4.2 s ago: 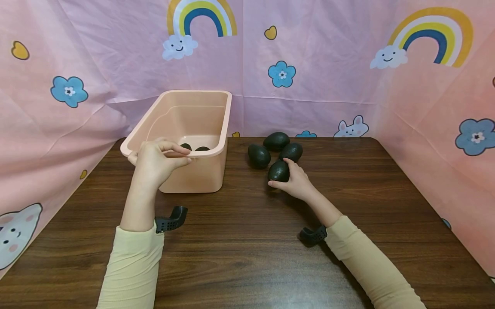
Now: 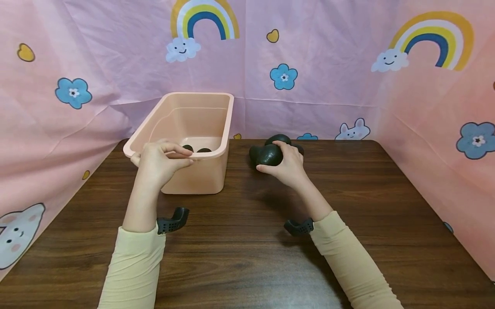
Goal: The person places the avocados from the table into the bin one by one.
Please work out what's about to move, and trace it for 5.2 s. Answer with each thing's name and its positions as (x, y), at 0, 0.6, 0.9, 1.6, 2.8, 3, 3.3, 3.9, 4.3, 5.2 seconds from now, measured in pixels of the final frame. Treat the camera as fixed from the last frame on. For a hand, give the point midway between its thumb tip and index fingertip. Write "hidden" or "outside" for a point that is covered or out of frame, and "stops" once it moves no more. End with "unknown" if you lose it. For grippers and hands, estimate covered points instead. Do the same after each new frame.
dark green avocado: (269, 156) (261, 149) (258, 144) (249, 134) (225, 122) (223, 122) (217, 123) (212, 125) (209, 127) (208, 131)
right hand: (257, 153) (249, 146) (246, 142) (236, 132) (213, 121) (210, 121) (205, 122) (200, 124) (196, 126) (198, 128)

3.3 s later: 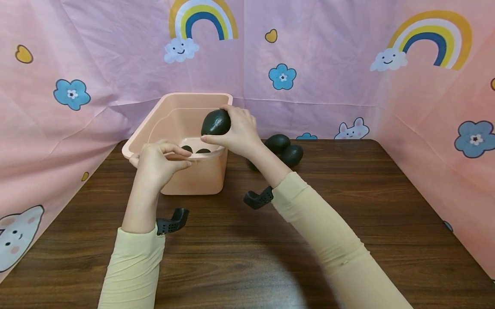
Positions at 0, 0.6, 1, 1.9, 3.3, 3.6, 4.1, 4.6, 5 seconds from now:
dark green avocado: (216, 124) (211, 125) (208, 127) (207, 132) (200, 150) stops
right hand: (204, 123) (199, 125) (195, 127) (196, 129) unknown

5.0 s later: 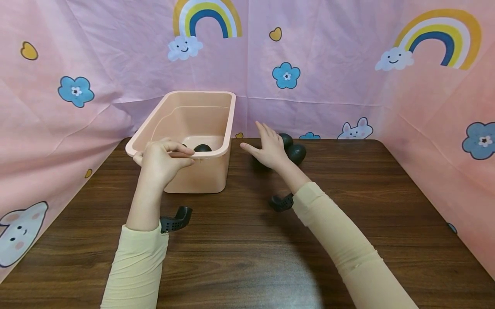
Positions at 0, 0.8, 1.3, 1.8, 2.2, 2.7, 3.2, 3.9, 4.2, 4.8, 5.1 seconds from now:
dark green avocado: (261, 161) (261, 161) (261, 161) (261, 161) (261, 156) (261, 156) (261, 156) (262, 154) (261, 152) (261, 149) (261, 147)
right hand: (241, 132) (246, 146) (248, 151) (249, 153) (252, 155) (253, 156) (252, 157) (251, 155) (251, 153) (250, 150) (249, 148)

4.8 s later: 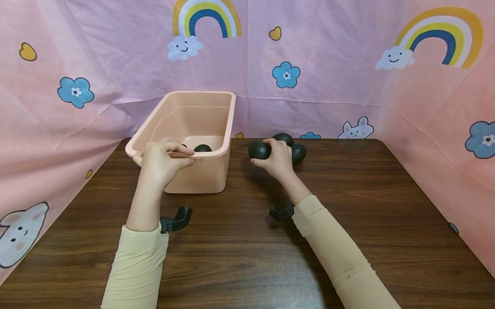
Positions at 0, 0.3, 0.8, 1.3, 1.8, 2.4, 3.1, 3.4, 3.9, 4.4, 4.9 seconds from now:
dark green avocado: (259, 150) (259, 148) (258, 142) (254, 135) (251, 130) (245, 125) (233, 122) (228, 121) (221, 122) (212, 123) (209, 126)
right hand: (250, 150) (249, 148) (247, 142) (244, 136) (241, 132) (235, 127) (224, 123) (220, 122) (211, 122) (202, 125) (199, 128)

